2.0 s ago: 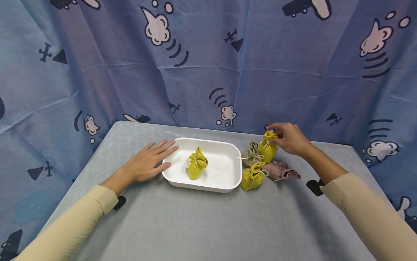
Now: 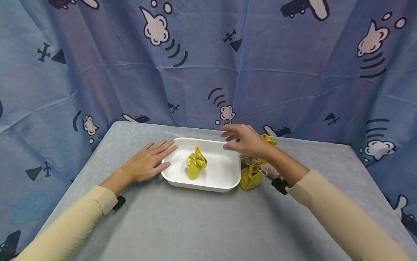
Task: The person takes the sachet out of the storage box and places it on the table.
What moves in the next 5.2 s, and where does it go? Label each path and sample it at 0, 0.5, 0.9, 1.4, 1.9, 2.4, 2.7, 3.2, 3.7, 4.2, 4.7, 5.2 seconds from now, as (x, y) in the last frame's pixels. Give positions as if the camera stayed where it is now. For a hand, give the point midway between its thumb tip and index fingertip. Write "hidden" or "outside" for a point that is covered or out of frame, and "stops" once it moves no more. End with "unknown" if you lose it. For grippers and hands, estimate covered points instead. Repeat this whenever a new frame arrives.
yellow drawstring sachet with white flower: (195, 165) (195, 165) (195, 165) (195, 165) (191, 165) (191, 165) (190, 166) (190, 167) (191, 168) (195, 162) (203, 152) (224, 143)
right hand: (228, 139) (215, 148) (209, 154) (204, 158) (200, 157) (196, 155) (196, 155) (196, 160) (197, 158) (203, 151) (211, 141) (235, 131)

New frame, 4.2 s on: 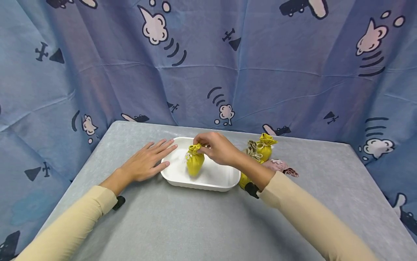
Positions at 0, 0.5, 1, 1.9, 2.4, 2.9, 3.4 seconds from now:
yellow drawstring sachet with white flower: (195, 161) (202, 151) (223, 142) (263, 147) (277, 156) (278, 171) (273, 180)
right hand: (203, 150) (211, 140) (234, 131) (278, 132) (293, 142) (292, 158) (286, 168)

